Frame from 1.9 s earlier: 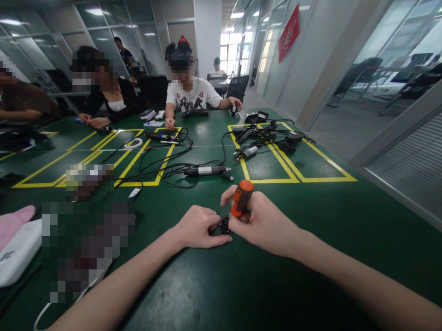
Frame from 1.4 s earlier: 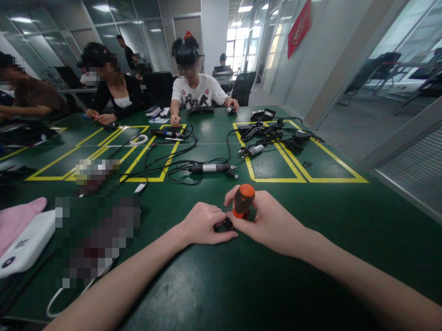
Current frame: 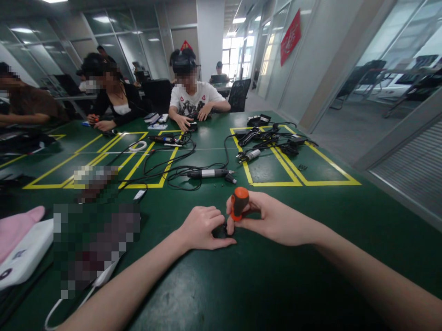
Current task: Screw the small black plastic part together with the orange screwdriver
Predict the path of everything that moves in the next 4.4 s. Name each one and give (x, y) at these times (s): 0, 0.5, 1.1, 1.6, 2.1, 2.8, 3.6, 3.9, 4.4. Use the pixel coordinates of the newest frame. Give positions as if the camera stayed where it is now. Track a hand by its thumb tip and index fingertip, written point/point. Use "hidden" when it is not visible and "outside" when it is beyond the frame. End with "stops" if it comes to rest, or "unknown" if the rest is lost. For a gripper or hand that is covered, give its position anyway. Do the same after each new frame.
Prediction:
orange and black screwdriver: (239, 204) (240, 196) (221, 207) (231, 192) (231, 194) (234, 188) (232, 193) (237, 182) (234, 189)
small black plastic part: (221, 231) (224, 226) (227, 226) (233, 222) (232, 222) (238, 219) stops
left hand: (235, 241)/(217, 233) (237, 234)/(224, 225) (229, 229)/(219, 228) (224, 225)/(218, 211) (245, 183)/(248, 186) (237, 167)/(230, 177) (246, 192)/(246, 179) (242, 166)/(249, 179) (249, 174)/(248, 182)
right hand: (234, 226)/(227, 217) (231, 214)/(226, 214) (226, 218)/(218, 209) (232, 211)/(227, 203) (231, 213)/(224, 203) (235, 228)/(232, 216) (243, 230)/(231, 212) (243, 231)/(231, 213) (243, 228)/(233, 220)

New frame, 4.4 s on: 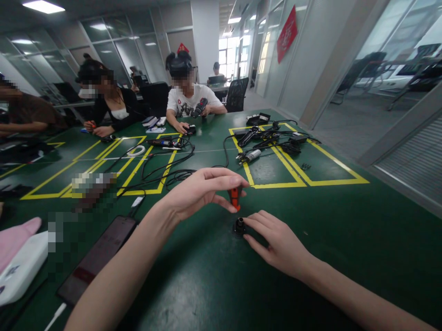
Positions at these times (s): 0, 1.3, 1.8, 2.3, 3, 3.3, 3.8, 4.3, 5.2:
orange and black screwdriver: (234, 197) (236, 198) (240, 206) (238, 204) (236, 197) (240, 206) (235, 203) (240, 205) (240, 205)
small black plastic part: (240, 226) (245, 232) (244, 230) (246, 232) (244, 231) (242, 233) (238, 229) (243, 232) (246, 234)
left hand: (249, 181)/(248, 187) (246, 189)/(242, 193) (269, 207)/(259, 189) (243, 204)/(262, 200) (242, 200)/(265, 186) (272, 215)/(252, 194) (249, 194)/(262, 185) (254, 201)/(266, 189) (248, 209)/(259, 196)
right hand: (246, 234)/(236, 225) (247, 232)/(242, 230) (249, 232)/(244, 232) (248, 232)/(243, 233) (249, 235)/(242, 233) (249, 235)/(242, 233) (248, 237)/(233, 224) (247, 238)/(234, 226) (247, 240)/(237, 234)

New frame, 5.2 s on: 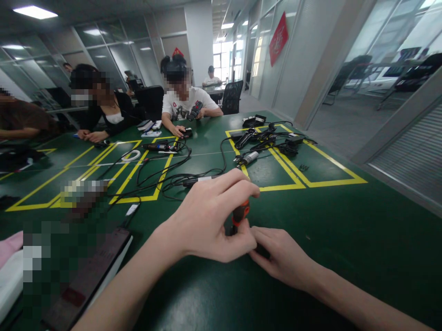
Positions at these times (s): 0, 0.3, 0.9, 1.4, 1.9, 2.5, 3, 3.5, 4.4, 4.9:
orange and black screwdriver: (240, 212) (241, 213) (237, 213) (241, 211) (237, 214) (235, 215) (235, 217) (233, 210) (229, 201) (242, 209)
small black plastic part: (246, 240) (247, 241) (242, 240) (245, 241) hidden hidden hidden (235, 236) (235, 239) (241, 236)
left hand: (248, 217)/(259, 203) (253, 208)/(272, 200) (252, 207)/(269, 197) (259, 215)/(269, 194) (246, 208)/(270, 202) (258, 214)/(260, 202) (263, 227)/(260, 235) (237, 191)/(249, 197) (230, 182)/(239, 203) (260, 217)/(253, 213)
right hand: (248, 246)/(237, 241) (247, 247)/(234, 233) (247, 248)/(241, 246) (247, 247)/(243, 246) (247, 248)/(237, 241) (247, 247)/(238, 244) (247, 248)/(237, 243) (246, 248)/(230, 228) (242, 249)/(231, 235) (240, 244)/(233, 235)

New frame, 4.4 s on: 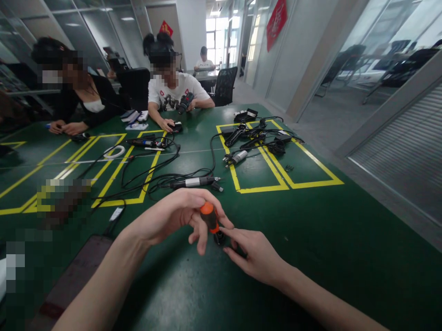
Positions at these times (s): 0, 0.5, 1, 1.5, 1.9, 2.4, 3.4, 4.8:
orange and black screwdriver: (211, 219) (223, 229) (220, 227) (218, 228) (221, 229) (222, 227) (220, 221) (216, 223)
left hand: (212, 201)/(221, 218) (238, 241)/(234, 229) (232, 227)/(231, 219) (237, 232)/(233, 218) (230, 221)/(232, 217) (233, 218)/(231, 215) (228, 206)/(229, 209) (222, 209)/(228, 214)
right hand: (226, 248)/(217, 235) (225, 243)/(219, 235) (221, 238)/(218, 228) (224, 238)/(220, 230) (224, 239)/(219, 231) (224, 239)/(220, 231) (223, 239)/(219, 230) (227, 237)/(222, 232)

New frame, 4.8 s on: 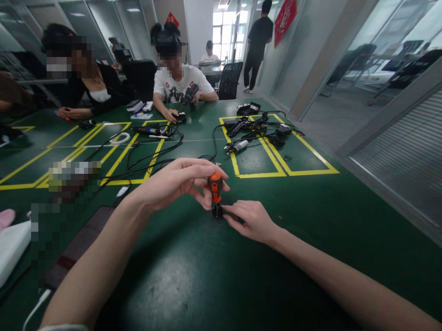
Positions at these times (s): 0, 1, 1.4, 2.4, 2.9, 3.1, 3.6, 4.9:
left hand: (222, 174)/(227, 183) (225, 182)/(231, 188) (231, 183)/(228, 176) (223, 165)/(229, 179) (227, 178)/(224, 181) (225, 174)/(221, 180) (224, 174)/(223, 185) (227, 195)/(216, 185)

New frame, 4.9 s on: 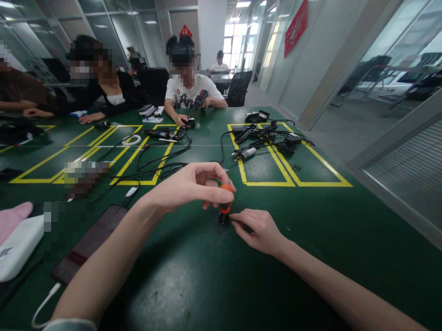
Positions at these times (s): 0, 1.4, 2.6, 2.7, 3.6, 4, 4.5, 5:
left hand: (238, 202)/(226, 191) (234, 192)/(239, 193) (233, 200)/(252, 187) (232, 197)/(254, 188) (231, 200)/(255, 185) (230, 198)/(257, 185) (229, 193)/(255, 182) (227, 191)/(252, 178)

